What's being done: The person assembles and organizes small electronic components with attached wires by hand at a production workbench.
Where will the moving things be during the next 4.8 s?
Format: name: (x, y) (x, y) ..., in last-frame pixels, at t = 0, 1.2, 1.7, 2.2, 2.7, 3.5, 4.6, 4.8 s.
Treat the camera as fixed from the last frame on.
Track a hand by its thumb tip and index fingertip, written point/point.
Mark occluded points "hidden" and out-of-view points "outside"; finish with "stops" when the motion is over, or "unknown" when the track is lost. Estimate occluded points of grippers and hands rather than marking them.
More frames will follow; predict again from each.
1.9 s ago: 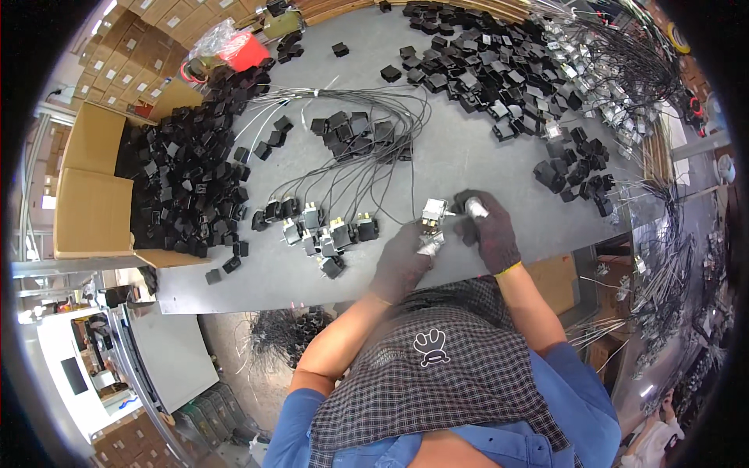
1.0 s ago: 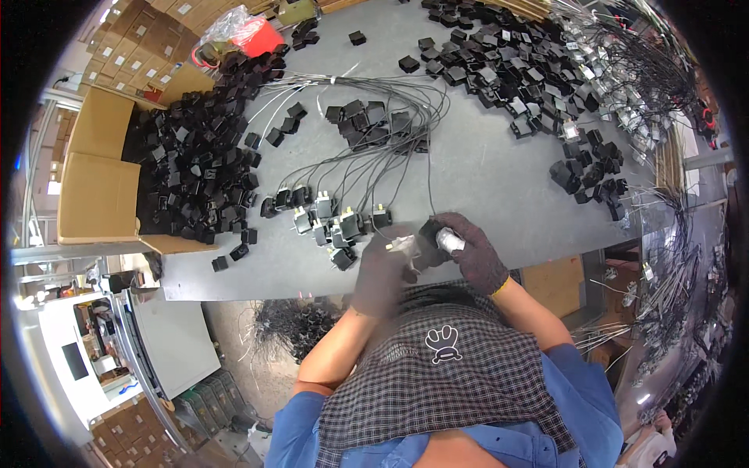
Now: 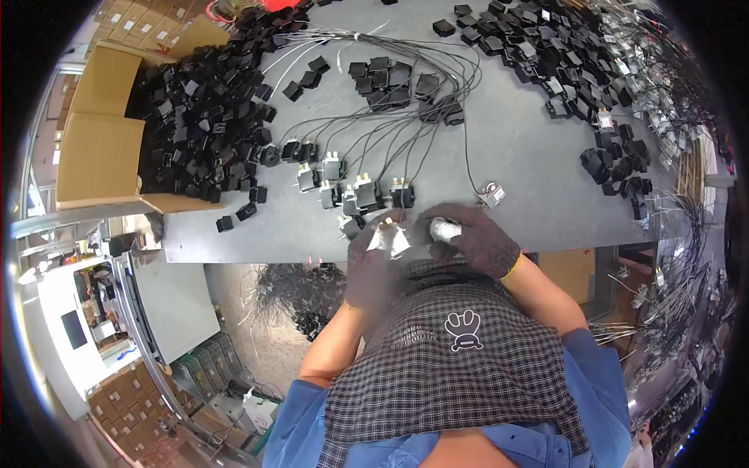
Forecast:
silver component with brass prongs and wire: (491, 194) (491, 194) (491, 194) (491, 194) (491, 194) (395, 214) (416, 234) (423, 236)
silver component with brass prongs and wire: (387, 234) (412, 244) (385, 220) (364, 218) stops
black plastic cover: (424, 230) (421, 249) (391, 227) (369, 222) stops
black plastic cover: hidden hidden hidden hidden (552, 110) (465, 202) (430, 244) (432, 242)
left hand: (404, 247)/(396, 212) (406, 261)/(406, 230) (372, 239)/(373, 202) (345, 231)/(329, 201) (482, 217)/(468, 168) (384, 215)/(380, 185) (414, 247)/(406, 213) (421, 254)/(418, 216)
right hand: (439, 227)/(426, 219) (402, 209)/(386, 219) (413, 185)/(399, 190) (553, 114)/(556, 97) (546, 127)/(554, 99) (487, 186)/(460, 188) (428, 229)/(415, 219) (426, 220)/(414, 217)

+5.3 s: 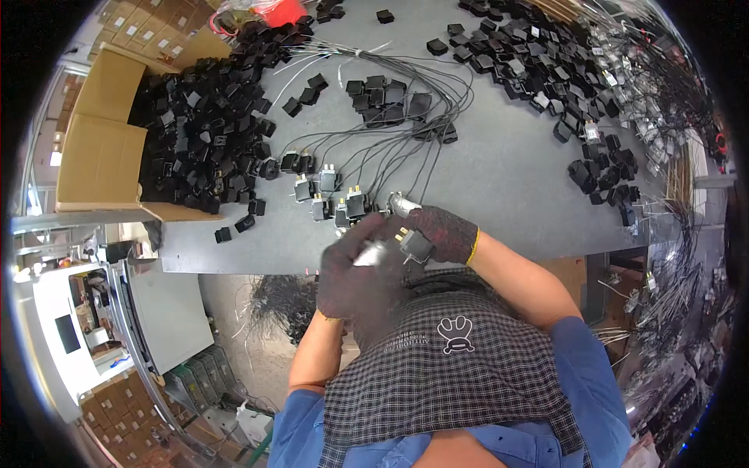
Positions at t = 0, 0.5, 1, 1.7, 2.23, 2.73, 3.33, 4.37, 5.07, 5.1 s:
tied bundle of wired components with black covers: (382, 146) (382, 146) (383, 148) (405, 141) (425, 134) (411, 155) (231, 394) (289, 312) hidden hidden
silver component with brass prongs and wire: (412, 243) (422, 240) (444, 238) (439, 236) hidden hidden hidden hidden hidden hidden
black plastic cover: (418, 248) (428, 245) (448, 241) (444, 239) hidden hidden hidden hidden hidden hidden
left hand: (392, 260)/(377, 219) (345, 233)/(342, 213) (391, 169)/(356, 116) (391, 157)/(377, 118) (412, 174)/(391, 125) (417, 229)/(412, 183) (228, 378)/(221, 376) (355, 304)/(344, 296) (383, 214)/(367, 189) (400, 203)/(383, 173)
right hand: (397, 214)/(383, 237) (413, 198)/(403, 232) (450, 198)/(445, 193) (427, 172)/(421, 155) (469, 97)/(430, 84) (365, 222)/(351, 144) (410, 201)/(378, 194) (422, 181)/(410, 176) (481, 158)/(484, 141) (476, 157)/(478, 143)

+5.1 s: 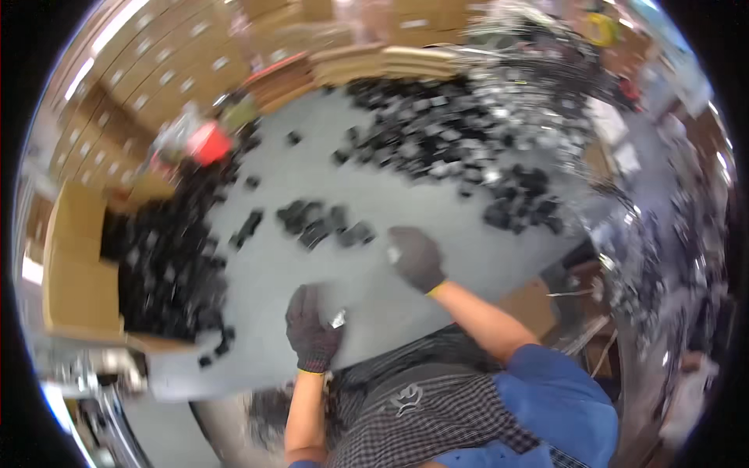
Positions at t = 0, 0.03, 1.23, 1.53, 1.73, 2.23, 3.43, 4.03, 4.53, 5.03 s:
tied bundle of wired silver components: hidden hidden hidden hidden hidden (568, 96) (571, 57) (580, 27) (616, 82) (612, 132)
left hand: (334, 317)/(316, 299) (346, 303)/(324, 282) (372, 229)/(375, 209) (372, 229)/(374, 211) (375, 227)/(376, 210) (375, 225)/(376, 208) (374, 229)/(374, 212) (378, 228)/(377, 211) (377, 229)/(377, 212) (385, 218)/(381, 200)
right hand: (404, 243)/(403, 228) (400, 244)/(398, 231) (487, 199)/(511, 186) (519, 174)/(542, 160) (579, 82)/(607, 75) (562, 110)/(560, 103) (564, 23)/(573, 17) outside (631, 81)/(638, 69) (606, 118)/(615, 107)

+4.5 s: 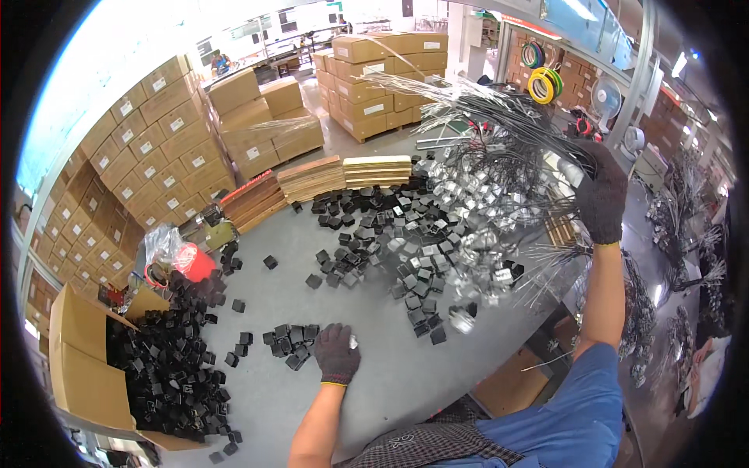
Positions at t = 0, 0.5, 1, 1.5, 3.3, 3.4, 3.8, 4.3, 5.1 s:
tied bundle of wired silver components: (550, 170) (550, 223) (467, 263) (453, 280) (443, 274) (442, 277) (435, 297) (508, 321) (426, 422)
left hand: (354, 342)/(351, 328) (358, 334)/(352, 320) (435, 197)/(447, 201) (431, 218)/(439, 209) (436, 248)/(442, 229) (430, 248)/(438, 230) (425, 264)/(429, 257) (533, 236)/(507, 183) outside
right hand: (565, 162)/(572, 144) (543, 211)/(551, 195) (467, 294)/(477, 239) (487, 216)/(492, 205) (467, 132)/(463, 132) (454, 126)/(450, 126) (473, 143)/(467, 139) (520, 165)/(513, 163) (546, 280)/(500, 196)

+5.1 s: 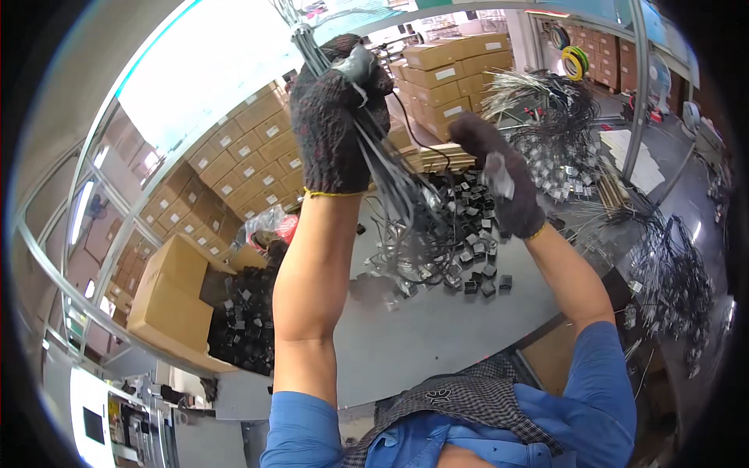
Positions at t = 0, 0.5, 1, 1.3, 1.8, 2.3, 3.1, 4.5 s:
tied bundle of wired silver components: (404, 211) (436, 208) (413, 243) (420, 261) (415, 266) (426, 275) stops
left hand: (351, 53)/(359, 41) (346, 73)/(351, 79) (349, 180)/(340, 178) (365, 306)/(360, 289) (378, 336)/(366, 323) (400, 353)/(391, 336) (379, 292)/(368, 279) (399, 325)/(402, 313)
right hand: (493, 153)/(466, 119) (447, 195)/(415, 178) (402, 169)/(376, 185) (415, 205)/(415, 207) (413, 337)/(405, 308) (453, 321)/(445, 298) (440, 332)/(422, 311) (423, 344)/(422, 331)

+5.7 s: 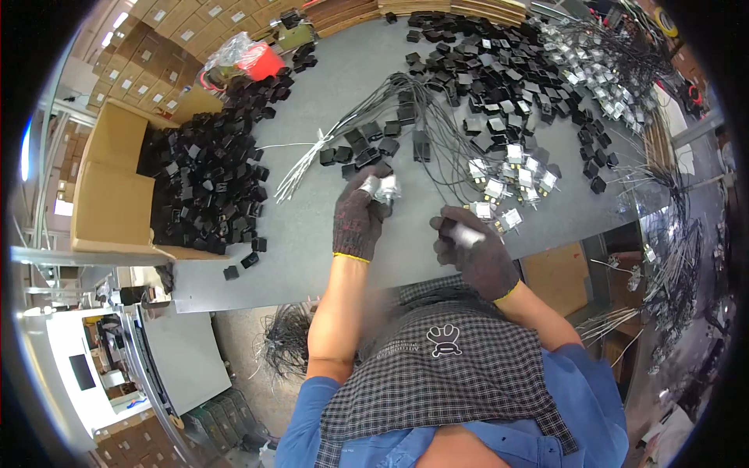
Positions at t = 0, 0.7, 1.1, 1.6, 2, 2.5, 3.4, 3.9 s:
silver component with brass prongs and wire: (387, 187) (397, 218) (395, 225) (382, 223) (388, 228) (401, 237) (384, 234) (390, 227)
black plastic cover: (448, 229) (404, 210) (406, 214) (400, 221) (395, 221) (407, 240) (389, 236) (393, 226)
left hand: (369, 179)/(374, 166) (386, 222)/(382, 199) (388, 231)/(387, 214) (378, 227)/(376, 210) (390, 236)/(382, 213) (401, 249)/(402, 229) (392, 244)/(370, 212) (408, 233)/(381, 208)
right hand: (456, 231)/(446, 212) (413, 213)/(403, 198) (413, 220)/(404, 202) (402, 205)/(399, 217) (390, 200)/(403, 220) (378, 214)/(368, 225) (377, 208)/(372, 222) (416, 201)/(418, 177)

